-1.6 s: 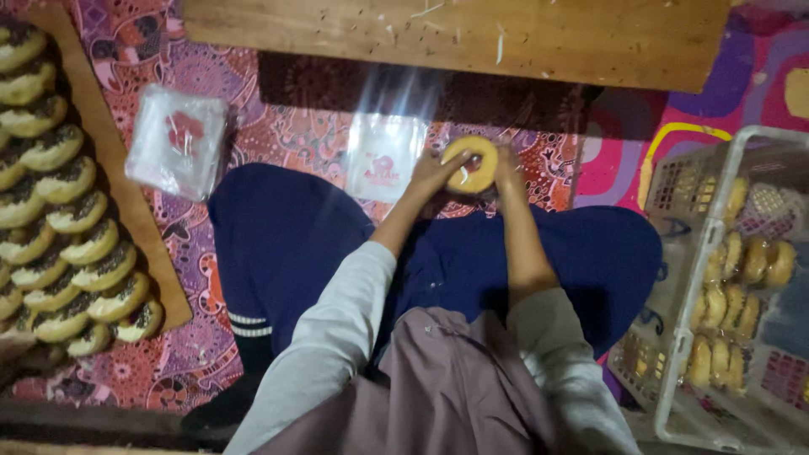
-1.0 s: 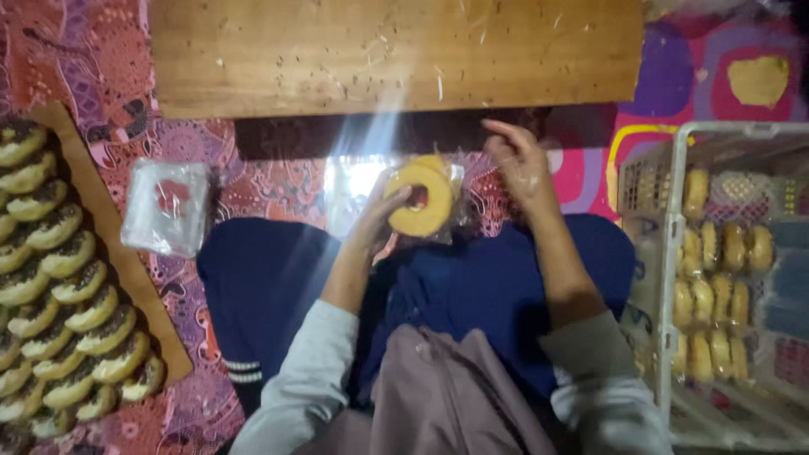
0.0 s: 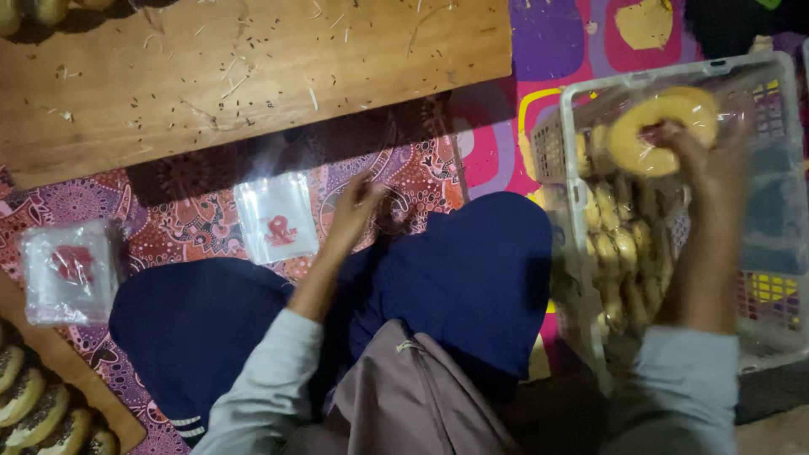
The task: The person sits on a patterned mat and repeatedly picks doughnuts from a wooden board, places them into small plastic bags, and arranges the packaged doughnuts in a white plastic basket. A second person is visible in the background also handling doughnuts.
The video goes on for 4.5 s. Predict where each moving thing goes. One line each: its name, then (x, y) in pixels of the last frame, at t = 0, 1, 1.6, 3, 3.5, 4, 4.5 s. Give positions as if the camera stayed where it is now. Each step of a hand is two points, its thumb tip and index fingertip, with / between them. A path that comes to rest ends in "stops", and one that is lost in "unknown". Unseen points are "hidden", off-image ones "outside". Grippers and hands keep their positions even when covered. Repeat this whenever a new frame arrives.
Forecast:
bagged yellow doughnuts: (662, 130) (661, 121) (661, 121) (671, 112) (634, 135) (615, 130) (615, 130)
clear plastic bag with red logo: hidden hidden hidden hidden hidden (304, 213) (300, 187)
left hand: (376, 189)/(370, 171) (267, 211)/(267, 208) (291, 211)/(293, 207) (291, 213)/(297, 210) (279, 217)/(272, 215) (275, 194)/(270, 189) (286, 192)/(260, 170)
right hand: (653, 142)/(721, 106) (508, 266)/(496, 241) (554, 154)/(559, 132) (682, 110)/(702, 100) (629, 145)/(652, 126) (452, 267)/(440, 240) (290, 175)/(296, 168)

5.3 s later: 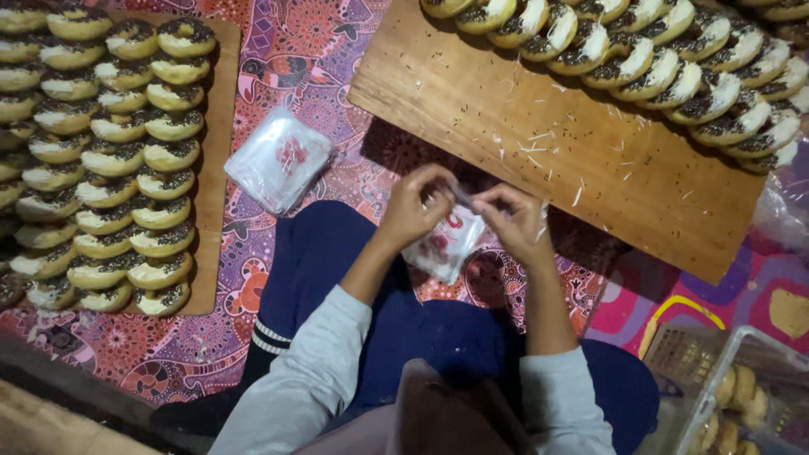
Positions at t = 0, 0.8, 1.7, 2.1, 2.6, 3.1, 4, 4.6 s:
chocolate and cream topped doughnut: (445, 5) (445, 5) (445, 5) (445, 5) (445, 5) (398, 118) (347, 204) (313, 302)
clear plastic bag with red logo: (453, 221) (445, 225) (440, 220) (439, 155) (367, 104) (328, 98) (352, 199) (319, 295)
left hand: (446, 193)/(447, 189) (435, 200)/(436, 202) (433, 185)/(432, 176) (441, 196)/(435, 179) (329, 103)/(331, 90) (292, 103)/(314, 86) (384, 259)/(371, 229) (321, 260)/(332, 255)
right hand: (476, 206)/(475, 203) (523, 214)/(530, 205) (517, 335)/(505, 301) (434, 182)/(440, 152) (439, 60)/(483, 1) (391, 140)/(416, 93) (380, 224)/(380, 188) (319, 279)/(303, 258)

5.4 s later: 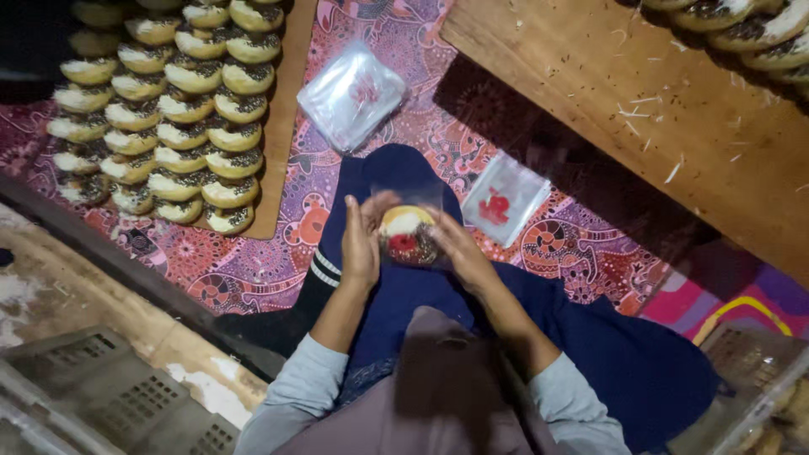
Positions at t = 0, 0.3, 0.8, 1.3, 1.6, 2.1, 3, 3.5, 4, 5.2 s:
chocolate and cream topped doughnut: (408, 235) (420, 215) (500, 211) (554, 248) stops
chocolate and cream topped doughnut: outside outside outside outside outside outside outside (580, 58) (554, 80) (586, 118)
clear plastic bag with red logo: (410, 229) (420, 213) (500, 210) (554, 248) stops
clear plastic bag with red logo: hidden hidden hidden (502, 197) (511, 188) (526, 182) (485, 42) (475, 40) (525, 49) (570, 114)
left hand: (353, 198)/(383, 186) (373, 200)/(384, 205) (471, 208)/(465, 210) (497, 190)/(504, 182) (507, 156)/(509, 120) (520, 143)/(529, 130) (471, 22)/(470, 16) (446, 23)/(471, 11) (462, 51)/(506, 34) (566, 172)/(529, 136)
right hand: (430, 226)/(424, 205) (442, 193)/(436, 195) (509, 207)/(518, 195) (544, 191)/(562, 184) (535, 172)/(540, 160) (554, 162)/(560, 141) (591, 20)/outside (558, 95)/(603, 44) (531, 120)/(585, 65) (553, 150)/(605, 105)

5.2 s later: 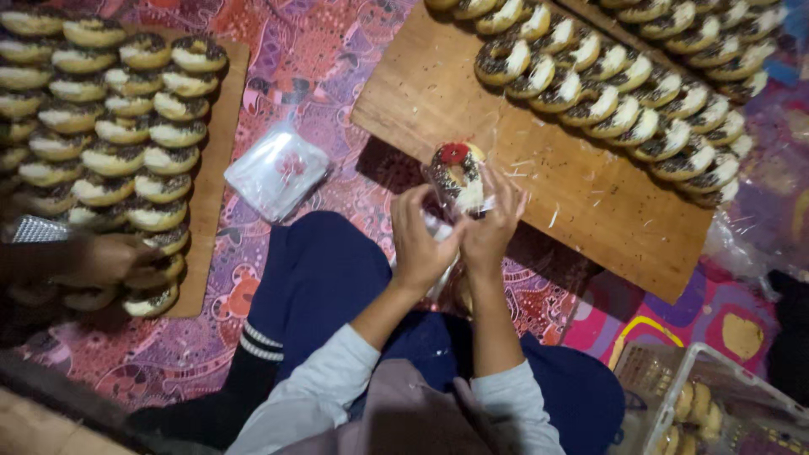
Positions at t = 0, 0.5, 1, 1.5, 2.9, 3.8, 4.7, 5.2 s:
chocolate and cream topped doughnut: (464, 293) (464, 293) (464, 293) (464, 293) (464, 293) (464, 293) (629, 360) (751, 417)
chocolate and cream topped doughnut: (460, 177) (426, 211) (332, 285) (326, 283) (347, 282) (386, 284) (609, 349) (730, 408)
clear plastic bag with red logo: (464, 293) (464, 293) (464, 293) (464, 293) (464, 293) (464, 293) (629, 360) (751, 417)
clear plastic bag with red logo: (456, 174) (423, 209) (336, 278) (329, 274) (347, 277) (388, 285) (608, 348) (730, 408)
left hand: (459, 221)/(424, 194) (433, 268)/(433, 233) (316, 248)/(326, 244) (311, 245)/(323, 243) (313, 266)/(321, 266) (367, 294)/(366, 300) (469, 260)/(465, 256) (416, 232)/(417, 219)
right hand: (450, 203)/(481, 166) (434, 238)/(445, 197) (342, 274)/(343, 271) (354, 253)/(356, 246) (377, 252)/(368, 261) (446, 276)/(455, 258) (626, 364)/(623, 353) (736, 414)/(761, 418)

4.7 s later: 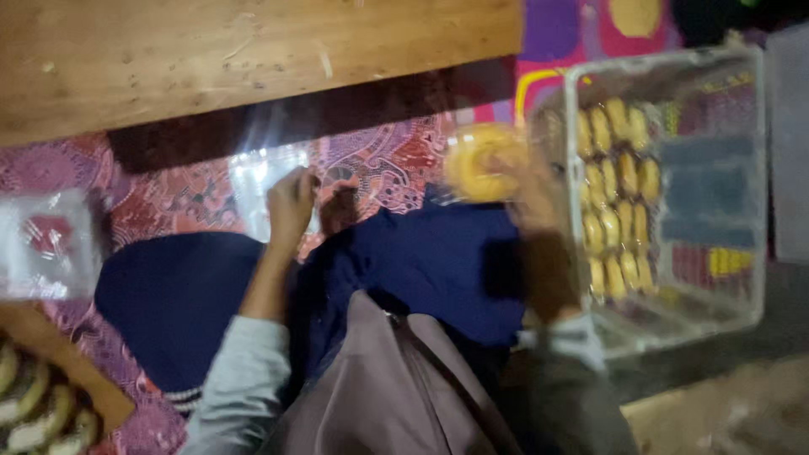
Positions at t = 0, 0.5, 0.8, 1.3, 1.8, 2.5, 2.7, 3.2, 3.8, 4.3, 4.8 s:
chocolate and cream topped doughnut: (490, 164) (657, 108) (679, 98) (679, 98) (679, 98) hidden hidden hidden hidden hidden hidden
chocolate and cream topped doughnut: (478, 162) (639, 112) (655, 112) (655, 112) (655, 112) (655, 112) (655, 112) (655, 112) (655, 112) hidden hidden
chocolate and cream topped doughnut: hidden hidden hidden hidden hidden hidden hidden hidden outside outside (87, 64)
clear plastic bag with red logo: (490, 164) (657, 108) (679, 98) (679, 98) (679, 98) hidden hidden hidden hidden hidden hidden
clear plastic bag with red logo: (478, 162) (639, 112) (655, 112) (655, 112) (655, 112) (655, 112) (655, 112) (655, 112) (655, 112) hidden hidden
clear plastic bag with red logo: hidden (282, 179) (282, 179) (282, 179) (282, 179) (282, 179) (282, 179) (254, 173) (207, 118) (97, 94) (114, 84)
left hand: (303, 179)/(301, 177) (244, 190)/(232, 177) (248, 183)/(243, 169) (248, 175)/(243, 167) (247, 182)/(242, 172) (255, 166)/(253, 162) (252, 164)/(249, 158) (222, 153)/(176, 119) (189, 118)/(155, 86) (28, 89)/(31, 82) (71, 94)/(73, 68)
right hand: (497, 167)/(495, 154) (645, 114)/(668, 100) (612, 122)/(629, 103) (644, 143)/(649, 137) (688, 142)/(686, 139) (474, 167)/(484, 129) (368, 177)/(363, 152) (257, 151)/(255, 143) (219, 159)/(188, 118) outside (180, 111)/(156, 42)

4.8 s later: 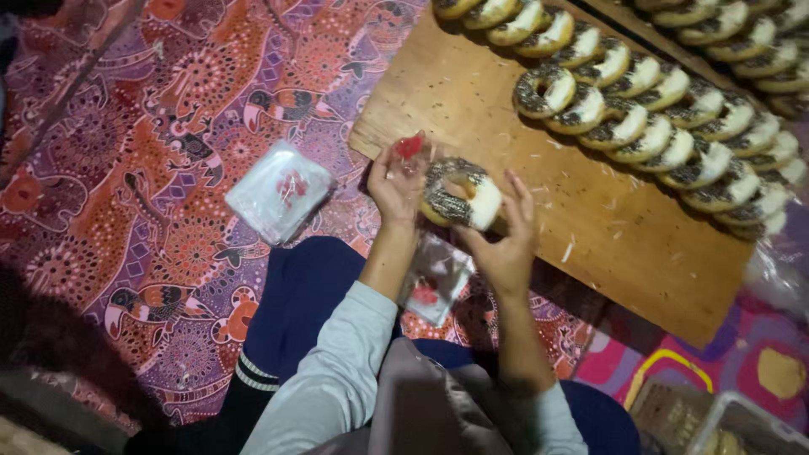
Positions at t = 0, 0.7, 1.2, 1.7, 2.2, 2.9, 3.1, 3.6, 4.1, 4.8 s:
chocolate and cream topped doughnut: (460, 195) (479, 229) (342, 373) (300, 376) (324, 338) (337, 348) (415, 324) (518, 322) stops
clear plastic bag with red logo: (412, 164) (475, 232) (340, 367) (299, 373) (324, 333) (337, 348) (415, 324) (518, 322) stops
clear plastic bag with red logo: hidden hidden hidden hidden (441, 278) (441, 278) (441, 278) (441, 278) (441, 280) (453, 290)
left hand: (381, 149)/(398, 138) (471, 270)/(469, 258) (337, 303)/(347, 296) (333, 302)/(340, 293) (321, 329)/(286, 299) (310, 322)/(311, 335) (390, 310)/(390, 310) (433, 268)/(437, 258) (427, 233)/(424, 214) (452, 274)/(457, 265)
right hand: (460, 232)/(489, 192) (473, 248)/(503, 214) (377, 313)/(382, 298) (334, 312)/(316, 291) (371, 327)/(371, 290) (377, 310)/(385, 320) (439, 281)/(440, 276) (479, 271)/(507, 260) (472, 282)/(482, 265) (473, 294)/(466, 270)

